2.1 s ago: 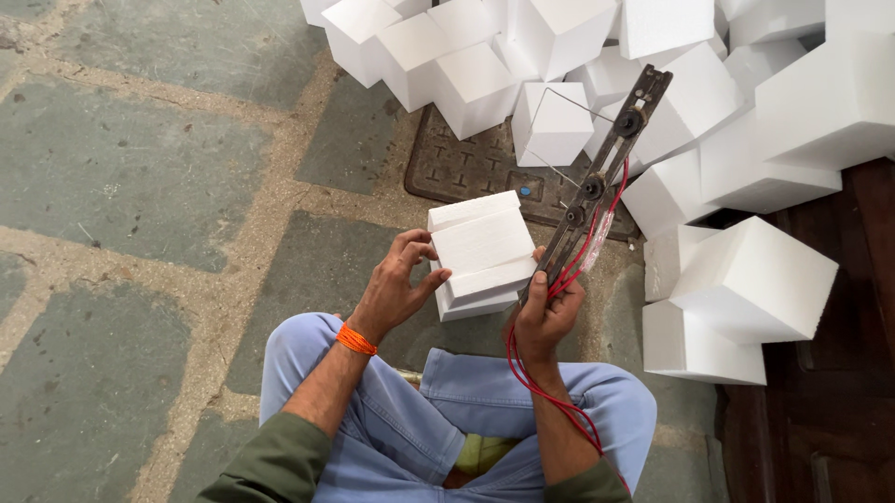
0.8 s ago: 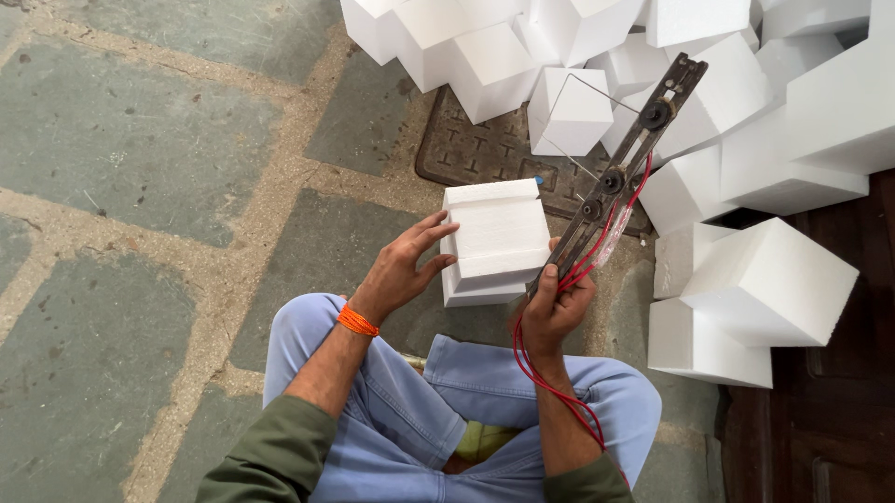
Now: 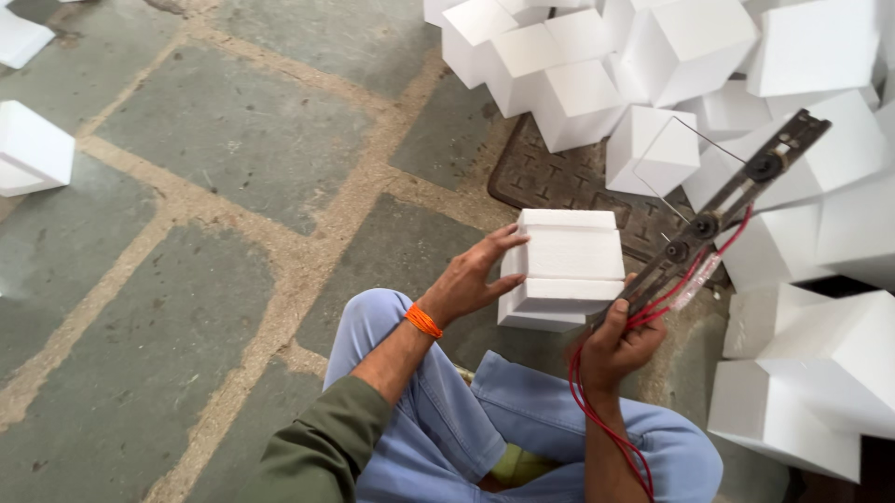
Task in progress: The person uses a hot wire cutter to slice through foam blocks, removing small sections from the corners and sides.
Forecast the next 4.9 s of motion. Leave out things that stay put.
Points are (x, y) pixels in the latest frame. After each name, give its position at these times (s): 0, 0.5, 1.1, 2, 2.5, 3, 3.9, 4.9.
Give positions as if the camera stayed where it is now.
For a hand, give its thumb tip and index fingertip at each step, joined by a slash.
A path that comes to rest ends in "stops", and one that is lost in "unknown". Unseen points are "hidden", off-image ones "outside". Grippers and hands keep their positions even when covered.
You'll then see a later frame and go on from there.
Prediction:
hot wire cutter: (706, 225) (707, 228) (705, 224) (705, 224) (698, 223) (718, 229) (774, 265) outside
notched white foam block: (569, 265) (564, 273) (559, 273) (558, 276) (550, 271) (550, 271) (577, 266) hidden
white foam cutout piece: (573, 254) (564, 256) (560, 254) (559, 255) (520, 228) (258, 285) hidden hidden
left hand: (521, 276)/(520, 239) (516, 288)/(518, 249) (513, 283)/(519, 241) (507, 282)/(515, 240) (473, 257)/(468, 213) (219, 300)/(204, 282) (560, 315)/(565, 271) (773, 337)/(799, 297)
right hand: (621, 305)/(641, 299) (621, 306)/(640, 302) (619, 305)/(638, 301) (620, 305)/(639, 300) (619, 306)/(637, 301) (632, 308)/(653, 299) (678, 338)/(698, 333) (797, 423)/(821, 439)

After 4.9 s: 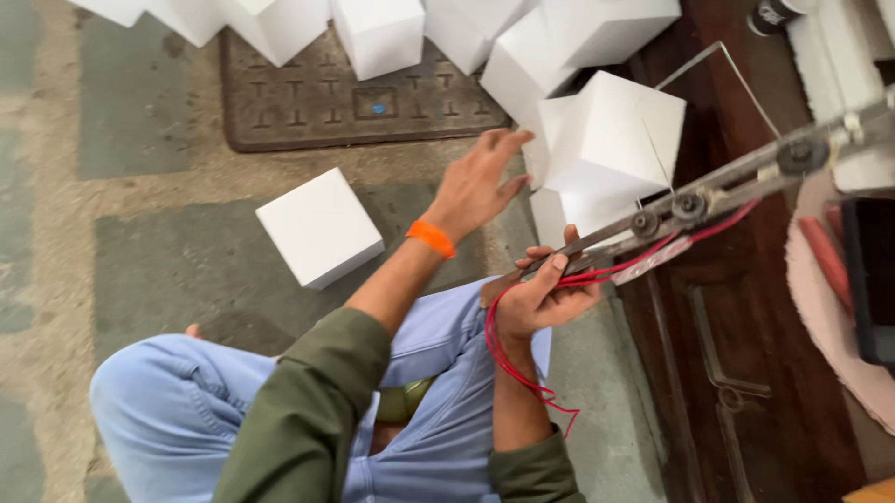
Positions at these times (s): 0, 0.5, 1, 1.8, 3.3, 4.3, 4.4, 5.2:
hot wire cutter: (692, 207) (687, 223) (667, 190) (476, 170) (375, 200) (329, 225) (326, 227) (296, 243)
white foam block: (615, 137) (553, 116) (304, 186) (306, 200) (305, 207) stops
left hand: (528, 179)/(529, 132) (515, 172)/(509, 137) (309, 251)/(272, 212) (317, 282)/(207, 179) (320, 294)/(224, 185) stops
right hand: (562, 253)/(584, 253) (560, 257)/(589, 258) (546, 247)/(576, 242) (474, 271)/(490, 248) (424, 300)/(424, 264) (383, 327)/(381, 290) (381, 330)/(379, 294) (362, 346)/(358, 307)

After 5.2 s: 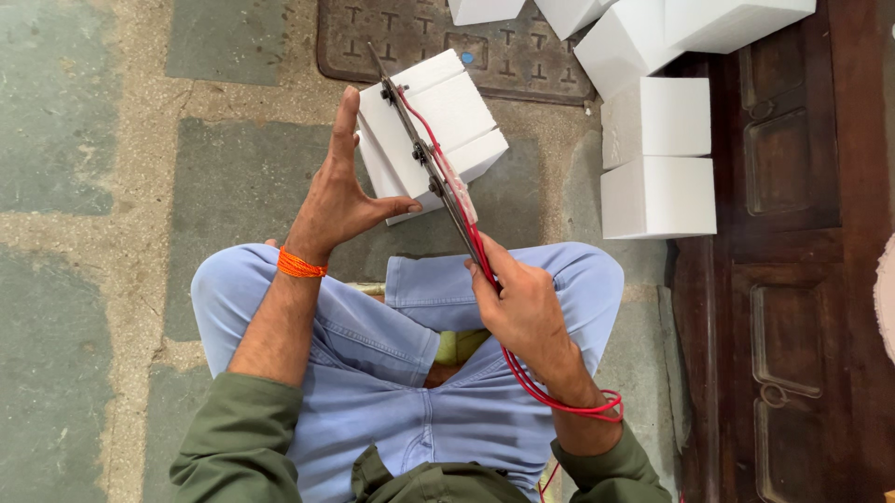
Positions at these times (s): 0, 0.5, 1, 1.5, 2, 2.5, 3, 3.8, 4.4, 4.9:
hot wire cutter: (425, 156) (416, 161) (408, 164) (412, 156) (501, 97) (553, 86) (557, 103) (568, 103) (587, 116) (633, 45)
white foam block: (432, 129) (434, 129) (434, 128) (437, 128) (437, 128) (443, 130) (452, 136) (451, 135) (451, 139) outside
left hand: (418, 215)/(352, 95) (419, 213)/(353, 94) (421, 214)/(352, 95) (354, 172)/(270, 80) (358, 146)/(322, 94) (399, 169)/(379, 173) (393, 188)/(372, 143) outside (440, 217)/(431, 167) (255, 82)/(204, 57)
right hand: (471, 268)/(474, 230) (466, 274)/(466, 234) (459, 278)/(461, 238) (467, 277)/(467, 238) (499, 222)/(510, 203) (500, 183)/(510, 169) (503, 190)/(508, 176) (510, 193)/(512, 174) (520, 192)/(519, 172) (544, 146)/(557, 130)

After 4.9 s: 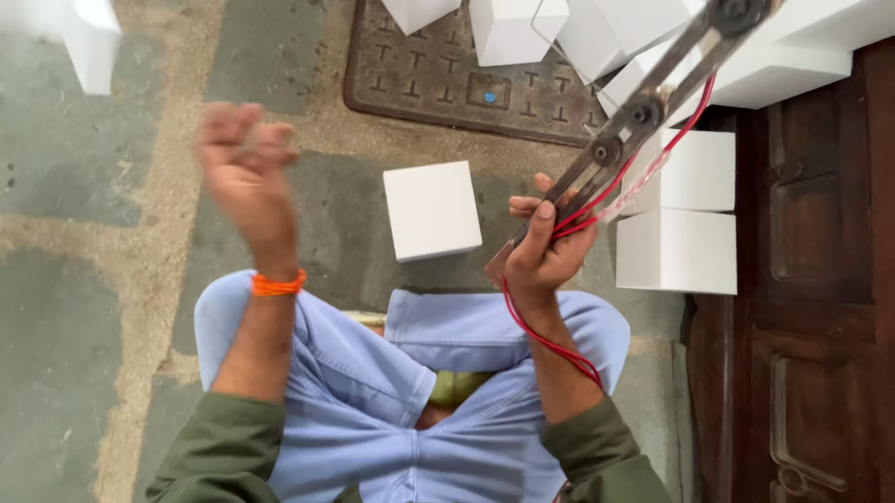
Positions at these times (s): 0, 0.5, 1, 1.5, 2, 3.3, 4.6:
hot wire cutter: (642, 115) (614, 83) (613, 90) (616, 99) (613, 138) (522, 170) (487, 180)
white foam block: (515, 28) outside outside (433, 92) (416, 186) (422, 177) (415, 177)
left hand: (265, 125)/(220, 98) (481, 47)/(473, 1) (471, 40)/(467, 26) (387, 159)/(380, 141) (403, 243)/(347, 157) (395, 255)/(346, 119) (401, 254)/(348, 122)
right hand: (546, 205)/(562, 189) (548, 164)/(558, 159) (551, 163)/(558, 159) (553, 172)/(566, 164) (549, 214)/(557, 204) (528, 271)/(525, 253) (504, 278)/(500, 259)

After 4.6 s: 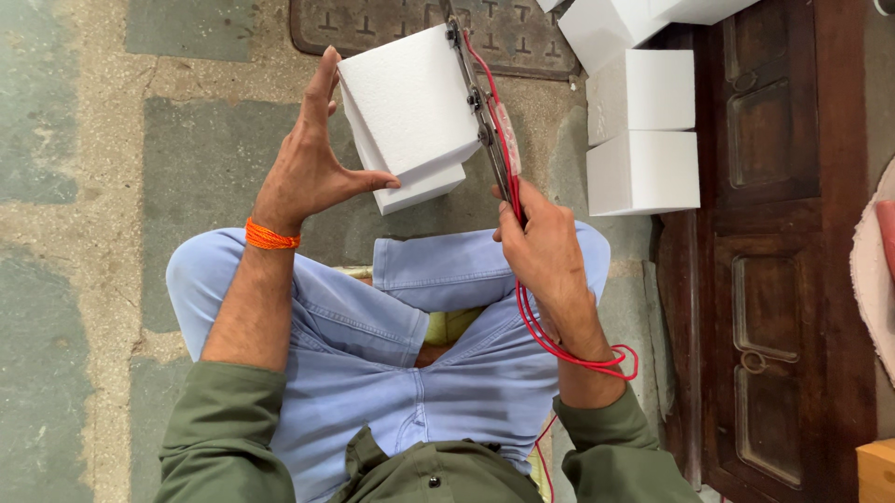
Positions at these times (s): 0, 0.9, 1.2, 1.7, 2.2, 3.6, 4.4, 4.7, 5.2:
hot wire cutter: (478, 105) (447, 116) (436, 122) (419, 130) (404, 138) (433, 106) (528, 83) stops
left hand: (398, 195)/(329, 56) (401, 196)/(331, 58) (402, 196)/(332, 60) (402, 196)/(333, 60) (403, 195)/(333, 61) (289, 104)/(276, 56) (374, 131)/(346, 135) (383, 164)/(349, 135) (368, 154)/(328, 95)
right hand: (505, 203)/(498, 186) (478, 218)/(471, 201) (469, 224)/(464, 206) (456, 232)/(450, 211) (444, 242)/(438, 222) (463, 226)/(454, 203) (480, 153)/(465, 140) (481, 153)/(468, 140) (487, 152)/(472, 140)

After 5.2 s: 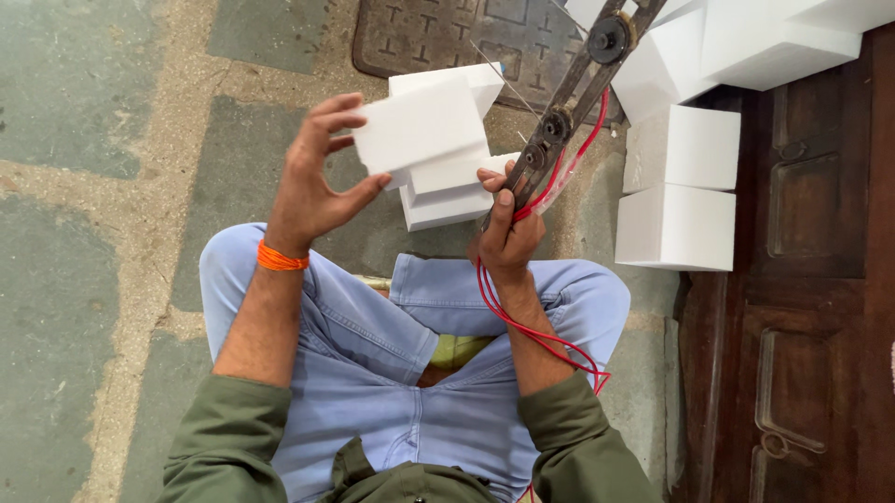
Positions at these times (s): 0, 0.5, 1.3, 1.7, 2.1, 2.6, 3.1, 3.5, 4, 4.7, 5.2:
hot wire cutter: (557, 126) (555, 127) (607, 110) (703, 167) (775, 290) (755, 271) (763, 274) (772, 268) (764, 267) (753, 247) (567, 143)
white foam block: (447, 133) (448, 131) outside hidden hidden hidden hidden hidden hidden hidden hidden
white foam cutout piece: (417, 126) (440, 132) hidden hidden hidden hidden hidden hidden hidden hidden hidden
white foam block: (677, 228) (677, 228) (677, 228) (677, 228) (677, 228) (672, 224) (601, 179) (466, 121) (451, 140) (451, 135) (445, 147)
left hand: (392, 177)/(363, 118) (429, 204)/(403, 120) (93, 175)/(29, 171) (465, 182)/(465, 144) (625, 261)/(661, 227) (635, 257)/(634, 237) (572, 190)/(565, 174) (423, 186)/(415, 169) (422, 226)/(391, 75) (431, 213)/(387, 95) (418, 233)/(388, 94)
right hand: (507, 192)/(495, 178) (505, 193)/(489, 183) (543, 194)/(537, 170) (612, 235)/(615, 209) (656, 288)/(671, 272) (644, 277)/(655, 260) (647, 281)/(661, 261) (650, 279)/(668, 260) (646, 279)/(667, 261) (638, 268)/(660, 252) (547, 231)/(547, 211)

